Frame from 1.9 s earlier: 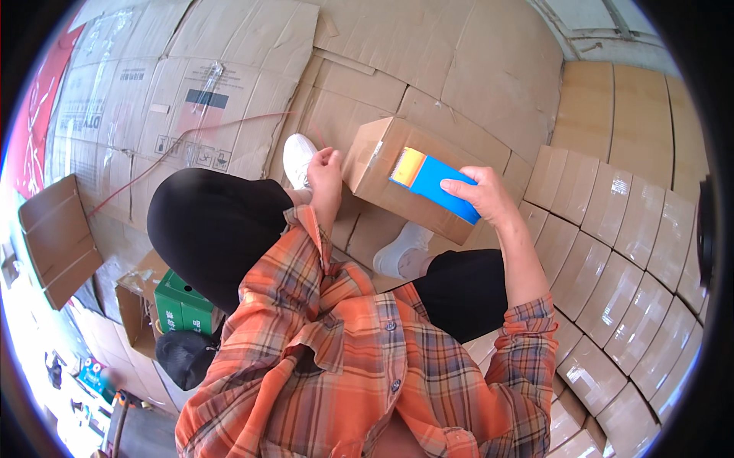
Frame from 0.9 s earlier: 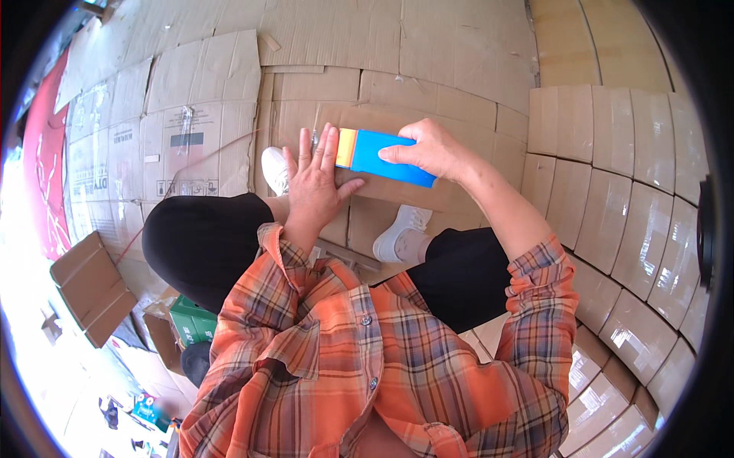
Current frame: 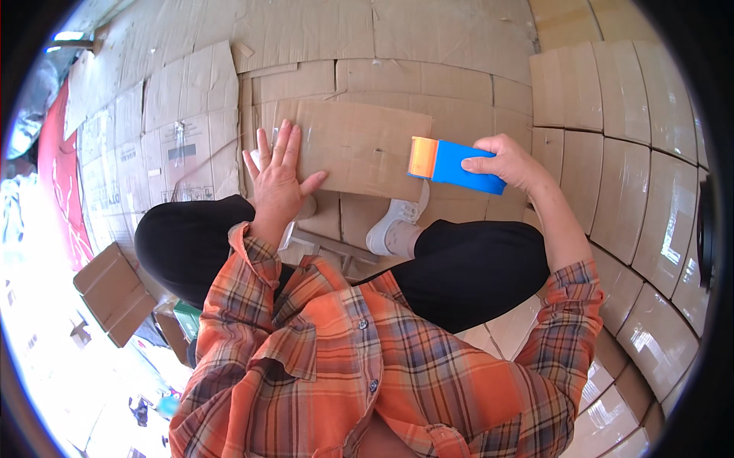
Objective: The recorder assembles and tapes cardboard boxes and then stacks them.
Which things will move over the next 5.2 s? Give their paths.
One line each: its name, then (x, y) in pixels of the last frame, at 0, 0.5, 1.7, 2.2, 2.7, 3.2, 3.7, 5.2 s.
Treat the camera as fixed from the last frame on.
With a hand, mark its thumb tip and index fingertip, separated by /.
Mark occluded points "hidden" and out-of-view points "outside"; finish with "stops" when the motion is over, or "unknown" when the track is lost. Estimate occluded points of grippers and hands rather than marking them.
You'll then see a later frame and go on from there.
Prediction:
blue and orange tape dispenser: (455, 164) (461, 163) (516, 188) (491, 177) (466, 165) (469, 129) (480, 140) (480, 152)
right hand: (466, 166)/(484, 171) (464, 163)/(476, 167) (522, 195)/(525, 195) (492, 182)/(500, 183) (454, 162)/(468, 166) (453, 142)/(458, 145) (467, 151)/(471, 145) (414, 119)/(427, 104)

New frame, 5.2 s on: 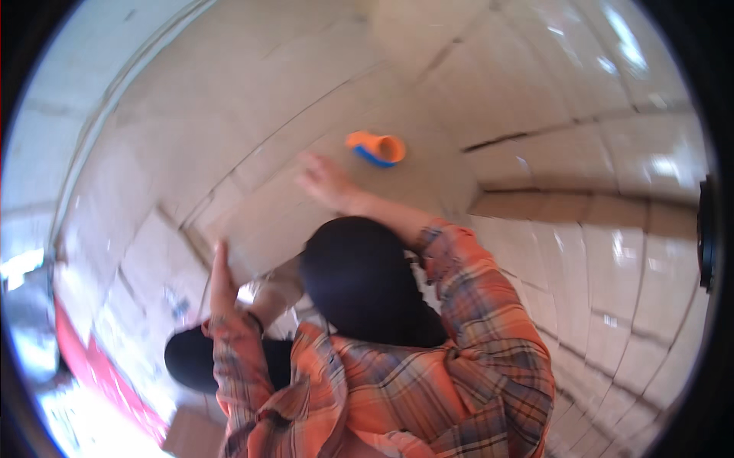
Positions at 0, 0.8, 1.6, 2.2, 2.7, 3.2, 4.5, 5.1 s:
taped brown cardboard box: (273, 223) (655, 105) hidden hidden hidden hidden hidden hidden
left hand: (215, 245)/(231, 239) (148, 335)/(161, 156) unknown
right hand: (295, 181)/(298, 160) (599, 392)/(693, 270) unknown

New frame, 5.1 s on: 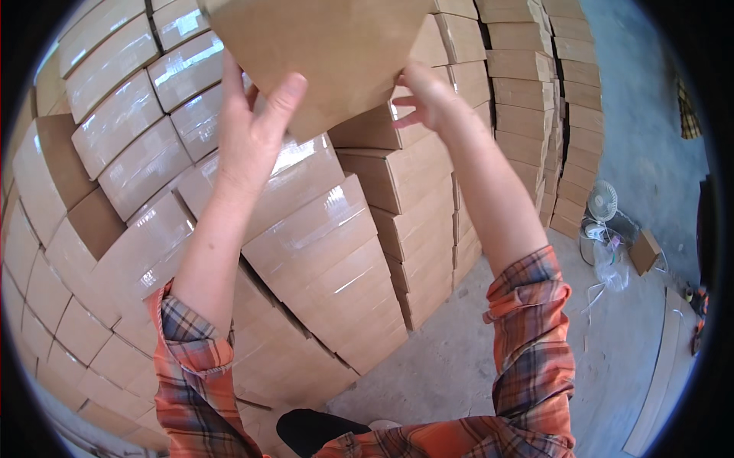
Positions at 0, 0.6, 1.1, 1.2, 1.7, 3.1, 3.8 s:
taped brown cardboard box: (321, 57) (339, 62) (324, 80) (317, 84) (314, 69) (317, 44) (335, 61)
left hand: (311, 83)/(266, 46) (337, 86)/(302, 45) (307, 137)/(284, 98) (298, 144)/(281, 111) (295, 144)/(281, 124) (293, 146)/(285, 114) (289, 140)/(310, 90)
right hand: (395, 55)/(392, 69) (353, 66)/(414, 35) (331, 70)/(347, 2) (325, 68)/(322, 6) (326, 56)/(315, 12) (321, 76)/(355, 12) (374, 57)/(408, 56)

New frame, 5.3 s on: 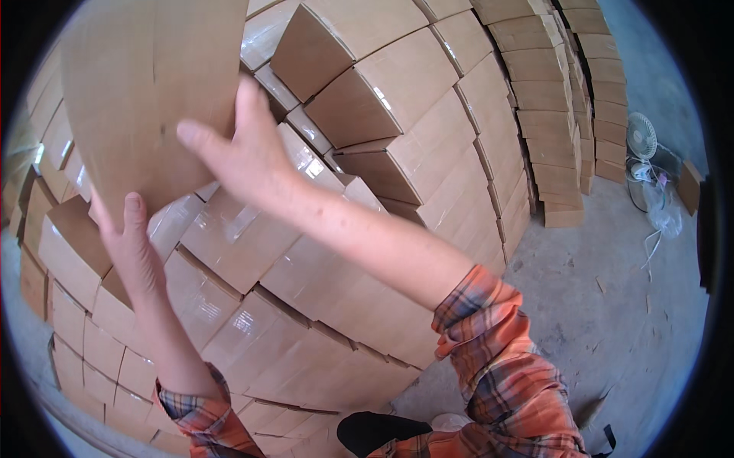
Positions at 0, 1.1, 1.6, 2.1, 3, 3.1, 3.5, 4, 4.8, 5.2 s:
taped brown cardboard box: (155, 97) (120, 252) (128, 242) (138, 242) (131, 252) stops
taped brown cardboard box: (252, 218) (252, 218) (252, 218) (252, 218) (270, 193) (267, 195) (265, 193) (250, 190) (284, 143) (269, 152)
left hand: (136, 189)/(105, 168) (71, 294)/(68, 281) (81, 282)/(81, 274) (87, 277)/(75, 274) (237, 262)/(198, 197) (235, 254)/(193, 195) (229, 229)/(197, 196) (222, 216)/(192, 190) (259, 161)/(221, 134) (301, 184)/(271, 149)
right hand: (184, 136)/(226, 80) (143, 291)/(146, 298) (146, 295)/(150, 306) (242, 265)/(238, 238) (321, 186)/(329, 153) (321, 182)/(330, 155) (318, 169)/(325, 149) (308, 149)/(317, 129) (276, 27)/(272, 15) (286, 121)/(275, 69)

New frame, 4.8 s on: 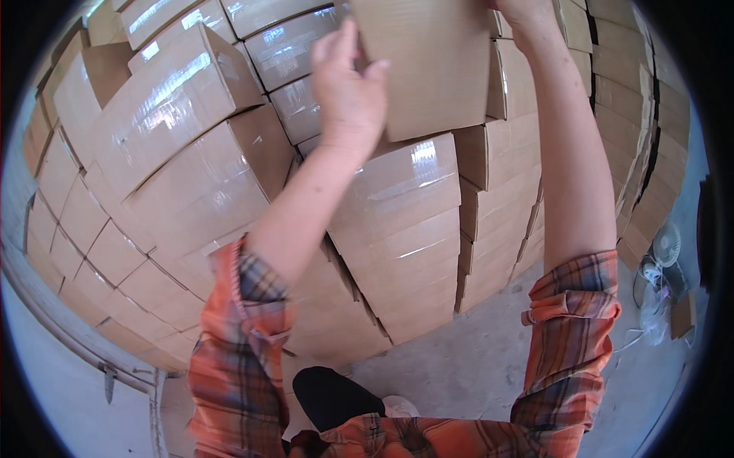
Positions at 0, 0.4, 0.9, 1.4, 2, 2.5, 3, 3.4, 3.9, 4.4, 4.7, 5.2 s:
taped brown cardboard box: (172, 105) (172, 105) (173, 107) (255, 57) (279, 44) (302, 56) (302, 65) (299, 55) (288, 52) (285, 55) (307, 56) (310, 57)
taped brown cardboard box: (430, 66) (405, 65) (452, 51) stops
left hand: (382, 69)/(358, 22) (410, 114)/(397, 65) (110, 161)/(97, 175) (151, 47)/(138, 40) (172, 92)/(147, 68) (226, 99)/(192, 69) (226, 100)/(191, 70) (220, 102)/(191, 69) (213, 92)/(187, 64) (215, 95)/(186, 67) (222, 96)/(192, 63) (223, 93)/(194, 58)
right hand: outside (421, 49)/outside (247, 79)/(263, 37) outside (383, 42)/(431, 1) (409, 79)/(442, 42) (433, 72)/(423, 67) (426, 119)/(435, 100) (368, 126)/(366, 125) (366, 97)/(363, 84) (372, 82)/(366, 68) (375, 99)/(385, 72)

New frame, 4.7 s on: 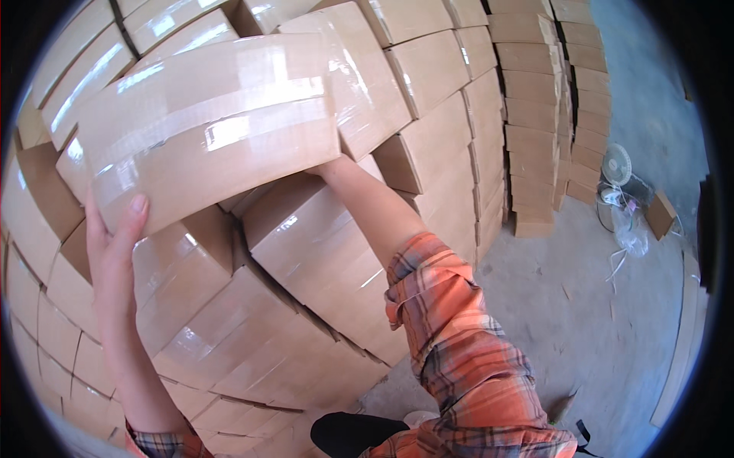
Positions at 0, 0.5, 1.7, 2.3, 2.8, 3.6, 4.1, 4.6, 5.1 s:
taped brown cardboard box: (209, 126) (216, 123) (208, 125) (98, 164) (93, 214) (90, 223) stops
taped brown cardboard box: (361, 80) (361, 80) (361, 80) (361, 80) (361, 80) (308, 100) (281, 125) (279, 171) (277, 166)
left hand: (139, 194)/(106, 164) (140, 191)/(108, 157) (140, 191)/(105, 171) (57, 252)/(42, 235) (81, 295)/(49, 293) (335, 157)/(283, 130) (239, 122)/(213, 72) (235, 158)/(222, 134) (236, 218)/(222, 181)
right hand: (278, 130)/(270, 117) (286, 146)/(288, 116) (352, 131)/(353, 87) (174, 134)/(184, 63) (321, 69)/(329, 52) (356, 90)/(371, 85) (312, 160)/(312, 145) (334, 193)/(350, 139) (338, 201)/(344, 142)

